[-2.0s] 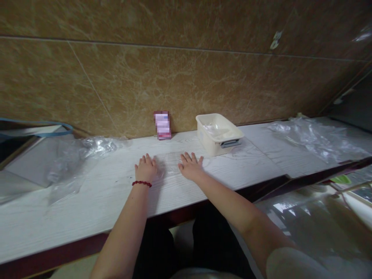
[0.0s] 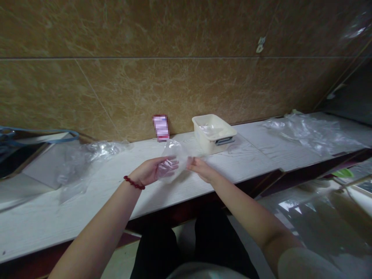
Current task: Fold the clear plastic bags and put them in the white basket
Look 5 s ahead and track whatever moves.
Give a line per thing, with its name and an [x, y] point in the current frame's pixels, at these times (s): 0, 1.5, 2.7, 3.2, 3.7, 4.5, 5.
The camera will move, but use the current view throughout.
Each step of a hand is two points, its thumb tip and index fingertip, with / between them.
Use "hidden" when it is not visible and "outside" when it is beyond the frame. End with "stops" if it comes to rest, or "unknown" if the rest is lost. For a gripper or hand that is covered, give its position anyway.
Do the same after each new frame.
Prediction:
clear plastic bag: [173, 161] [181, 172] [213, 133] [213, 133] [216, 132] [216, 132] [208, 129]
left hand: [168, 158]/[177, 157] [171, 173]/[170, 165] [208, 138]/[208, 134] [214, 141]/[213, 136] [212, 140]/[215, 138] [214, 135]/[216, 136] [186, 136]/[186, 134]

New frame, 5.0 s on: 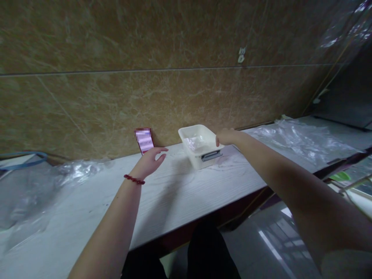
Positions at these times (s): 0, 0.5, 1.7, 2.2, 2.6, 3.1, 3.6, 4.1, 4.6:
clear plastic bag: hidden hidden [75, 172] [84, 168] [91, 160] [99, 159] [127, 182] [136, 169] [137, 176]
left hand: [165, 155]/[168, 151] [131, 195]/[136, 189] [87, 173]/[80, 165] [100, 167]/[96, 167] [91, 157]/[90, 158] [95, 153]/[101, 155] [110, 170]/[120, 173] [117, 158]/[119, 157] [120, 157]/[118, 158]
right hand: [216, 142]/[217, 142] [185, 161]/[180, 162] [165, 186]/[160, 188] [164, 186]/[159, 189] [164, 186]/[159, 189] [162, 178]/[160, 175] [135, 170]/[137, 168] [138, 152]/[138, 153] [141, 148]/[144, 150]

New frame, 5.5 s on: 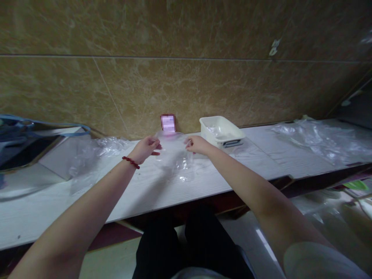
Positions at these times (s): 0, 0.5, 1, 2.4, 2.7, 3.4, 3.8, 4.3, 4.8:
clear plastic bag: [176, 157] [180, 156] [170, 131] [174, 162] [171, 163] stops
left hand: [161, 143]/[159, 143] [165, 147]/[163, 145] [159, 128]/[159, 128] [168, 158]/[165, 151] unknown
right hand: [187, 150]/[184, 145] [180, 139]/[179, 140] [179, 122]/[177, 126] [174, 164]/[176, 154] [174, 157]/[175, 149] [166, 152]/[165, 146] [167, 151]/[164, 149] [172, 150]/[169, 150] [174, 151]/[172, 152]

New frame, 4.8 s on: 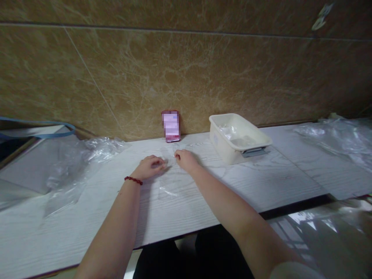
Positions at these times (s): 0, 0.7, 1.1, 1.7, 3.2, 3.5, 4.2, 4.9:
clear plastic bag: [173, 172] [173, 172] [173, 171] [174, 171] [181, 170] [180, 169] [191, 168] [191, 168]
left hand: [164, 166]/[164, 164] [163, 165]/[166, 162] [162, 163]/[164, 157] [163, 165]/[164, 159] [160, 158]/[162, 152] [162, 158]/[163, 153] [189, 173]/[191, 167] [192, 165]/[192, 159]
right hand: [178, 157]/[175, 158] [178, 160]/[171, 158] [178, 165]/[171, 163] [181, 167]/[171, 164] [207, 157]/[206, 151] [203, 162]/[210, 159] [202, 159]/[201, 159] [200, 165]/[200, 153]

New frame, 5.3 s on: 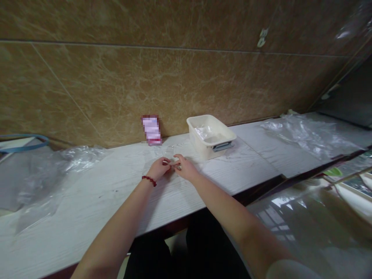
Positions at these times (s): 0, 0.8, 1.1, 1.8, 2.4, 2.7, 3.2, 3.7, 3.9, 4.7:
clear plastic bag: [170, 167] [169, 167] [169, 167] [169, 166] [164, 168] [162, 171] [161, 176] [155, 187] [156, 190] [155, 173]
left hand: [171, 166]/[171, 163] [161, 165]/[162, 161] [158, 164]/[158, 160] [163, 174]/[163, 166] [148, 193]/[149, 182] [146, 198]/[147, 196] [146, 197]/[148, 196] [145, 239]/[144, 212] [142, 228]/[143, 218] [141, 172]/[141, 175]
right hand: [176, 168]/[173, 157] [176, 168]/[174, 167] [177, 169]/[174, 166] [177, 167]/[173, 164] [178, 166]/[175, 162] [182, 172]/[179, 168] [175, 202]/[172, 182] [177, 198]/[170, 199] [179, 205]/[171, 205] [167, 167]/[170, 166]

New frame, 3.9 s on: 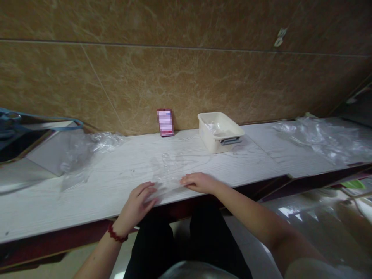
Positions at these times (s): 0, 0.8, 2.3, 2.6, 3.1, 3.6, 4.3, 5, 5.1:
clear plastic bag: [167, 172] [166, 159] [166, 159] [165, 159] [167, 157] [167, 157] [164, 161] stops
left hand: [155, 200]/[156, 193] [155, 157]/[155, 160] [153, 156]/[149, 153] [152, 160]/[146, 157] [153, 159]/[155, 158] [155, 159]/[156, 157] [154, 161]/[153, 156] [160, 157]/[158, 151] [158, 158]/[155, 151]
right hand: [186, 187]/[180, 186] [177, 156]/[180, 156] [179, 152]/[180, 149] [179, 158]/[181, 154] [178, 154]/[178, 150] [180, 155]/[178, 150] [164, 158]/[167, 150] [169, 156]/[172, 148] [175, 153]/[176, 147]

